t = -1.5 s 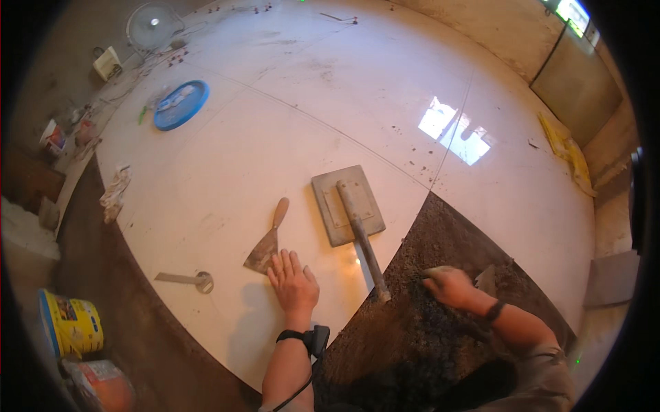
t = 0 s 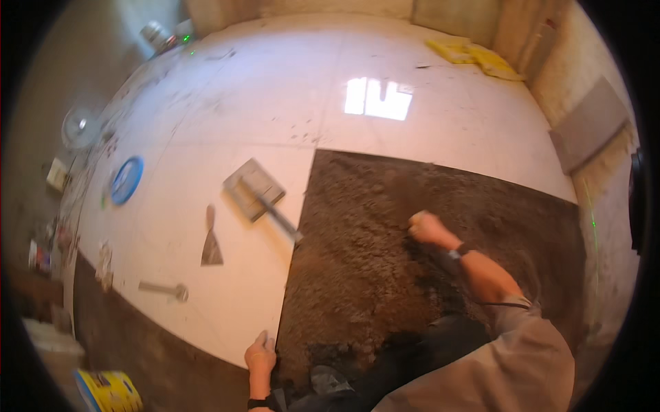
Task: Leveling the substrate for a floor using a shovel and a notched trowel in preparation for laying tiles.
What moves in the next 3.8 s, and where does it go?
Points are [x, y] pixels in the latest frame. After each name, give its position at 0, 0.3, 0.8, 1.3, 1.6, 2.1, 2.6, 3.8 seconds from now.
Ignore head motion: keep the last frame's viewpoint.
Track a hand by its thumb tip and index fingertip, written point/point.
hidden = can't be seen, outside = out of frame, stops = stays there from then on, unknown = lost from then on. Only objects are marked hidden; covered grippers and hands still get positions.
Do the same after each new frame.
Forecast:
notched trowel with yellow handle: [412, 216] [431, 246] [421, 280] [423, 269] [397, 217] [404, 189] [500, 219] [483, 223]
left hand: [271, 339]/[264, 331] [276, 313]/[258, 294] [268, 320]/[254, 298] [259, 305]/[249, 288] [275, 300]/[264, 284] [269, 303]/[254, 293] [223, 299]/[213, 284] [239, 329]/[228, 322]
right hand: [413, 226]/[418, 227] [435, 254]/[437, 252] [426, 302]/[427, 296] [436, 280]/[432, 277] [413, 234]/[407, 229] [408, 203]/[403, 201] [507, 235]/[502, 233] [488, 223]/[490, 218]

